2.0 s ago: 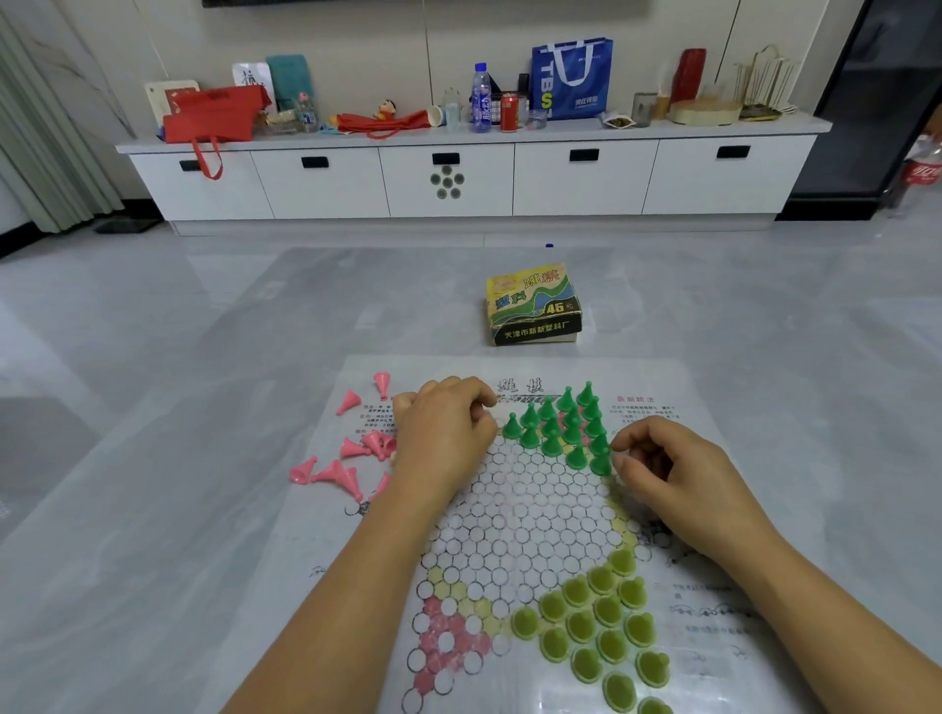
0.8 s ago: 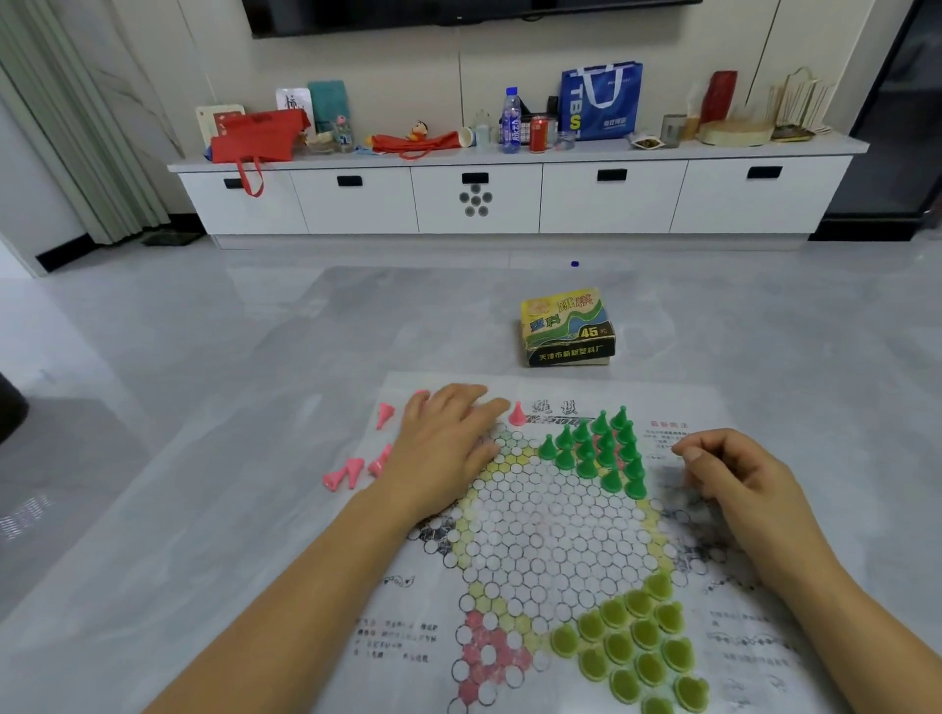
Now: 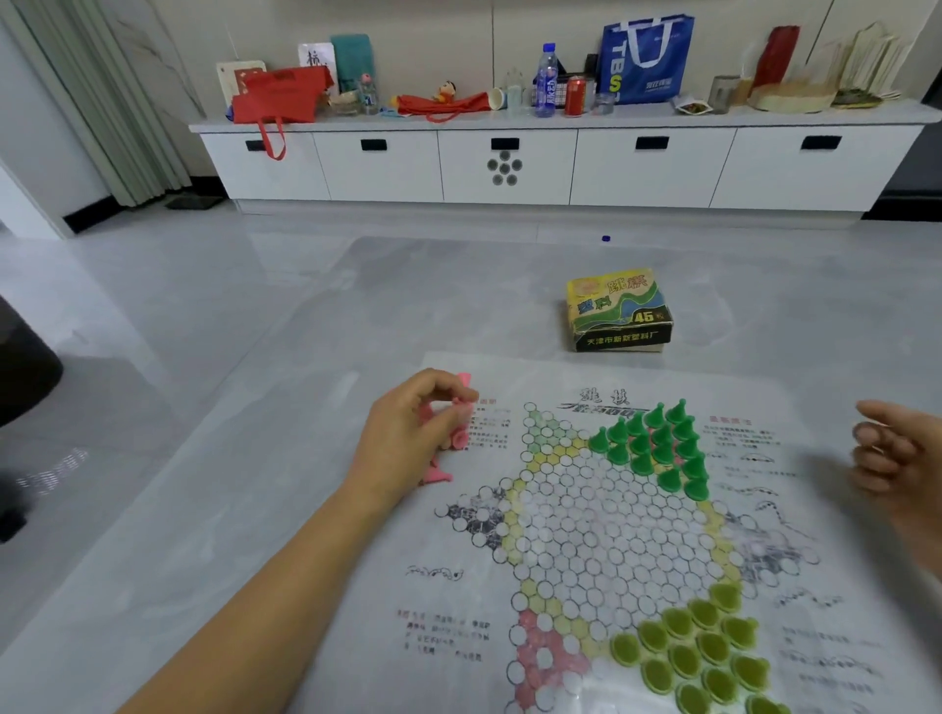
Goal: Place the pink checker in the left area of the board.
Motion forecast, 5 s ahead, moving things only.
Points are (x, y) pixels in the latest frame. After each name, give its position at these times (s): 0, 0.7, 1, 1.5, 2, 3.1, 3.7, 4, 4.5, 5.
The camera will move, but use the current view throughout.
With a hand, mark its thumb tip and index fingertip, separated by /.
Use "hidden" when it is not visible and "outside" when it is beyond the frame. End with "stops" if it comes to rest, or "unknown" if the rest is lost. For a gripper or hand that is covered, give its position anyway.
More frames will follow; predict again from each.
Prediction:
pink cone checker: hidden (457, 441) (457, 441) (457, 441) (477, 447) (464, 492) stops
pink cone checker: hidden hidden hidden (410, 501) (424, 498) (415, 489) (448, 522) (458, 541) (457, 530) (458, 524)
left hand: (469, 409)/(474, 400) (443, 504)/(448, 478) (451, 507)/(449, 488) (377, 472)/(402, 462) (427, 498)/(430, 481) (425, 485)/(426, 471) (465, 523)/(453, 523) (421, 496)/(411, 494) (450, 491)/(451, 483) (448, 493)/(446, 486)
right hand: (870, 414)/(861, 410) (829, 451)/(822, 457) unknown

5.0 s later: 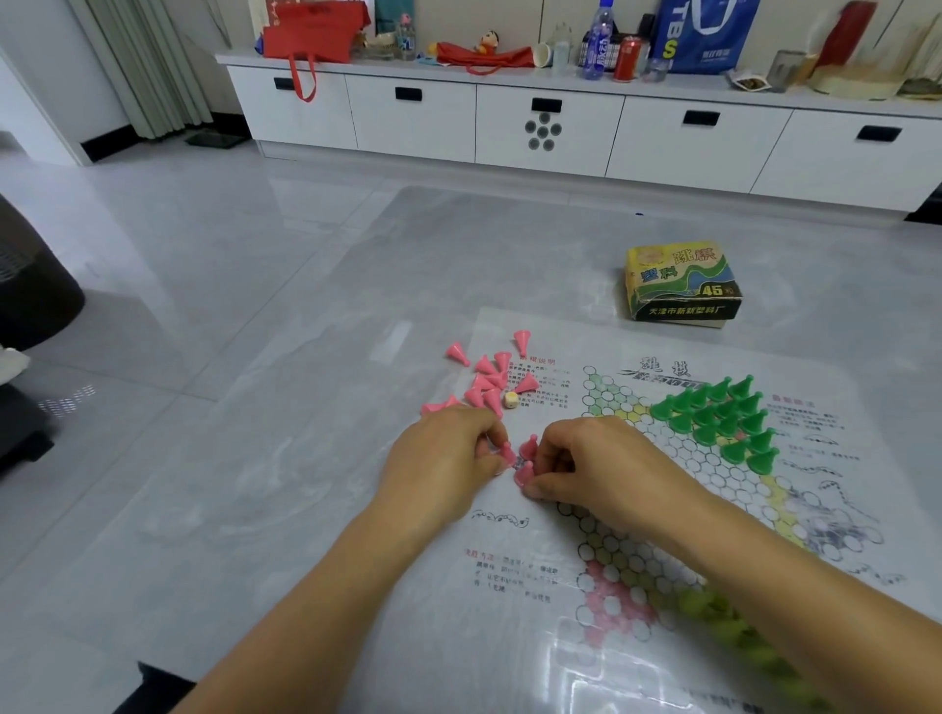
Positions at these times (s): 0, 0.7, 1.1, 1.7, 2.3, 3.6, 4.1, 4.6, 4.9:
pink cone checker: (527, 384) (527, 384) (527, 384) (527, 384) (527, 384) (566, 437) (554, 441) stops
pink cone checker: hidden hidden hidden hidden hidden (435, 414) (436, 417) (437, 418) (456, 418)
left hand: (514, 445)/(510, 439) (513, 441)/(510, 437) (510, 446)/(507, 434) (507, 460)/(492, 439) (522, 472)/(493, 439) (445, 403)/(437, 392) (446, 401)/(437, 398) (453, 409)/(442, 389) (470, 416)/(477, 398)
right hand: (512, 480)/(539, 477) (506, 482)/(529, 440) (516, 466)/(530, 419) (525, 477)/(547, 452) (525, 484)/(549, 453) (561, 442)/(555, 433) (546, 446)/(545, 434) (548, 450)/(545, 430) (568, 431)/(552, 416)

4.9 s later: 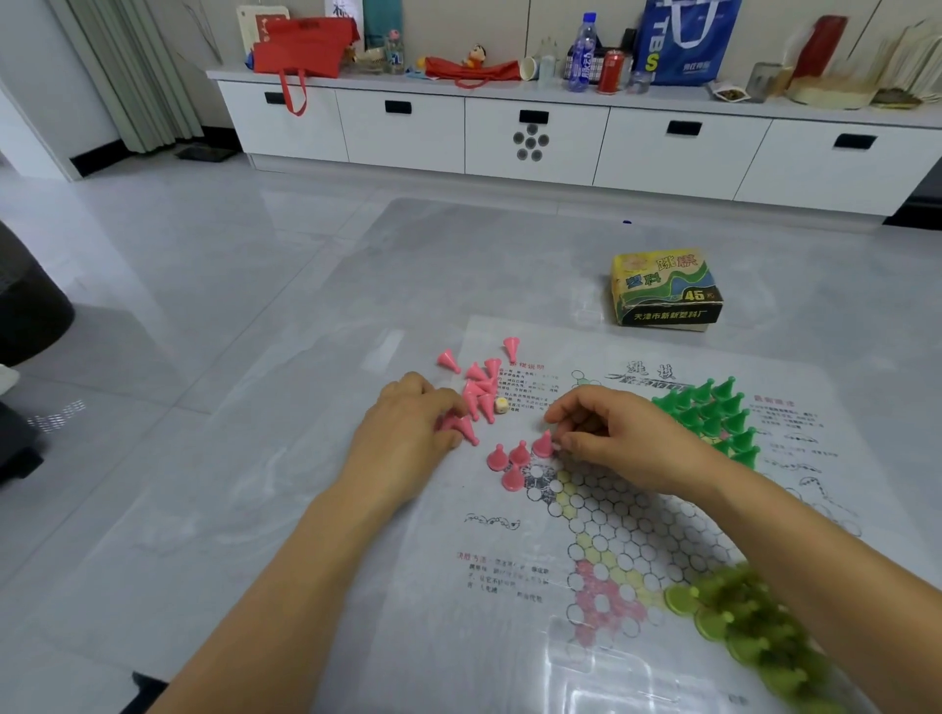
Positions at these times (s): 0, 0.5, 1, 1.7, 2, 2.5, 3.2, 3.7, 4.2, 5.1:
pink cone checker: (447, 424) (474, 425) (578, 479) (539, 471) stops
pink cone checker: (467, 428) (467, 428) (467, 428) (467, 428) (467, 428) (512, 487) (570, 504) (535, 498) stops
pink cone checker: (452, 426) (461, 436) (471, 448) (459, 452) (460, 453) (459, 453) (459, 452) (460, 454) (464, 441) (593, 430)
left hand: (461, 422)/(468, 404) (470, 431)/(483, 427) (480, 455)/(482, 446) (467, 444)/(462, 427) (471, 446)/(464, 429) (474, 451)/(463, 433) (474, 455)/(464, 435) (475, 452)/(465, 433) (472, 436)/(474, 423) (466, 415)/(476, 400)
right hand: (557, 434)/(542, 420) (546, 443)/(543, 417) (562, 469)/(560, 461) (529, 464)/(547, 462) (529, 465)/(546, 463) (508, 472)/(533, 471) (561, 496)/(575, 474) (522, 490)/(538, 488) (529, 490)/(546, 486) (585, 428)/(582, 429)

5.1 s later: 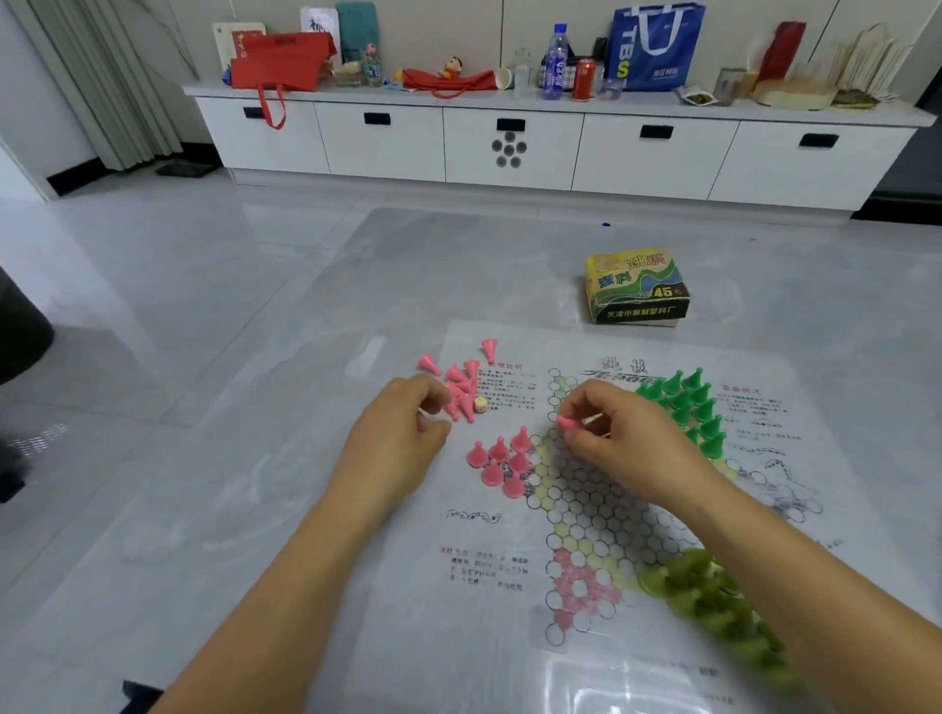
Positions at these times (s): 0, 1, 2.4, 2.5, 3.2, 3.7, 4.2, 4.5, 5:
pink cone checker: (568, 424) (540, 435) hidden hidden (542, 435) stops
pink cone checker: (467, 406) (467, 406) (527, 413) (526, 420) (554, 459) (540, 457) stops
pink cone checker: hidden hidden hidden hidden (440, 391) (450, 402) (472, 405) (517, 433) (552, 477)
left hand: (446, 415)/(455, 400) (460, 432)/(458, 412) (519, 421)/(528, 399) (529, 429)/(536, 403) (440, 384)/(445, 384) (451, 398)/(448, 395) (469, 400)/(472, 395) (523, 429)/(524, 420) (455, 393)/(459, 390)
right hand: (560, 422)/(557, 423) (536, 432)/(530, 424) (523, 422)/(521, 400) (531, 422)/(532, 409) (550, 459)/(555, 442) (538, 459)/(547, 454) (540, 449)/(550, 446) (508, 441)/(511, 430) (543, 478)/(548, 468)

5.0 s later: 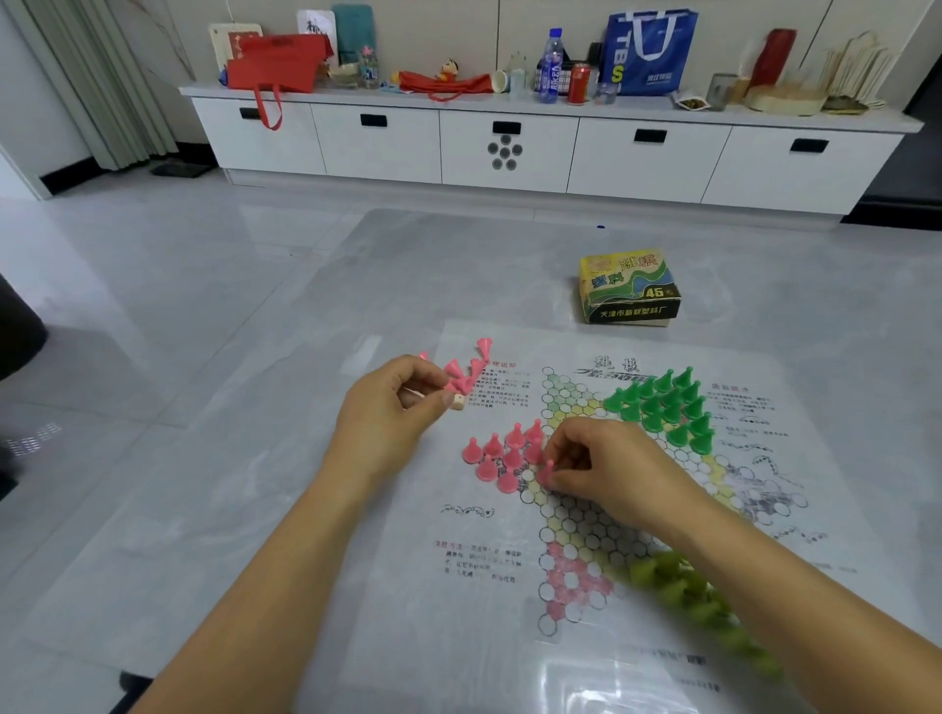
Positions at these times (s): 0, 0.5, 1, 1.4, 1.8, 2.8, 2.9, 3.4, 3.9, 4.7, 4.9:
pink cone checker: hidden hidden (446, 386) (451, 386) (434, 393) (529, 498) stops
pink cone checker: (484, 347) (484, 347) (484, 347) (484, 347) (484, 347) (484, 347) (484, 347) (484, 347) (484, 347) (525, 350) (517, 382)
left hand: (450, 390)/(454, 387) (457, 396)/(454, 398) (439, 400)/(443, 396) (442, 385)/(455, 365) (432, 391)/(438, 387) (454, 393)/(450, 396) (449, 391)/(444, 396) (456, 400)/(446, 408) (435, 402)/(436, 385) (501, 357)/(501, 343) (503, 331)/(494, 316)
right hand: (537, 473)/(541, 463) (524, 473)/(537, 463) (521, 474)/(534, 467) (562, 442)/(566, 447) (644, 446)/(644, 449) (525, 485)/(535, 469) (524, 485)/(537, 476) (530, 476)/(539, 468) (713, 337)/(694, 354) (775, 341)/(744, 364) (775, 343)/(742, 366)

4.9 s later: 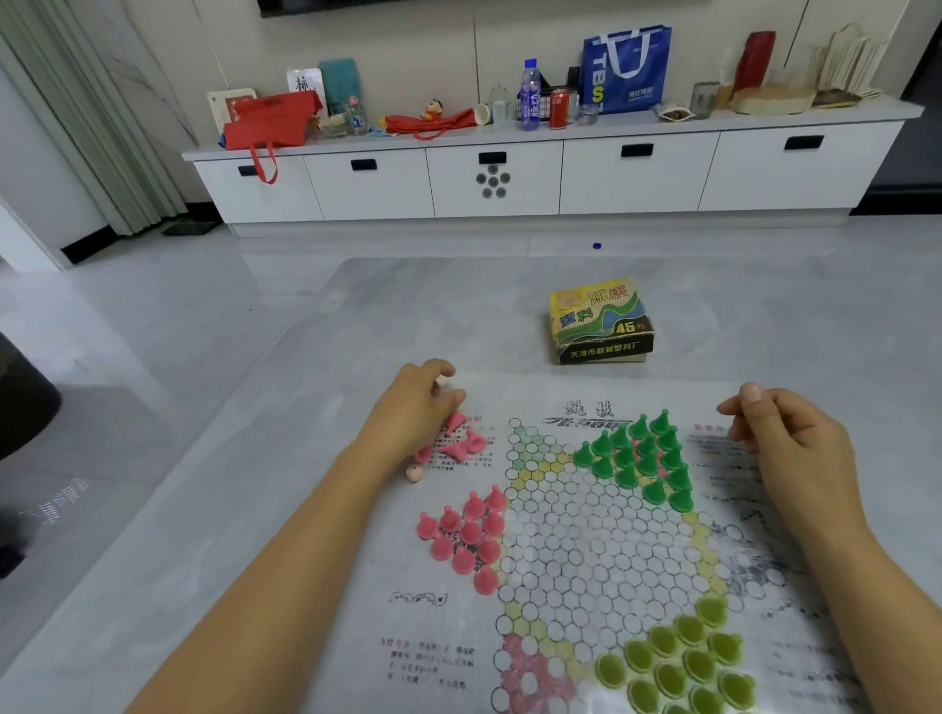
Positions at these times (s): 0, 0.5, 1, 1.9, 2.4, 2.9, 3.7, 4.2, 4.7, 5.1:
pink cone checker: hidden (441, 419) (457, 399) (515, 495) stops
pink cone checker: hidden hidden hidden (390, 394) (430, 404) (440, 412) (478, 441) (536, 518) (517, 514) (516, 514)
pink cone checker: (455, 452) (455, 452) (455, 452) (455, 452) (455, 452) (455, 452) (455, 452) (455, 452) (443, 470) (453, 459)
left hand: (464, 384)/(456, 367) (452, 420)/(449, 411) (464, 397)/(462, 397) (389, 392)/(389, 381) (428, 403)/(423, 396) (443, 421)/(441, 403) (461, 433)/(460, 405) (406, 427)/(411, 423) (414, 435)/(423, 433) (417, 432)/(427, 428)
right hand: (749, 382)/(718, 408) (745, 384)/(715, 410) (620, 432)/(611, 414) (514, 482)/(508, 474) (507, 486)/(503, 474) (506, 485)/(504, 472) (485, 436)/(485, 428) (527, 519)/(530, 502) (515, 514)/(523, 506) (513, 515)/(523, 507)

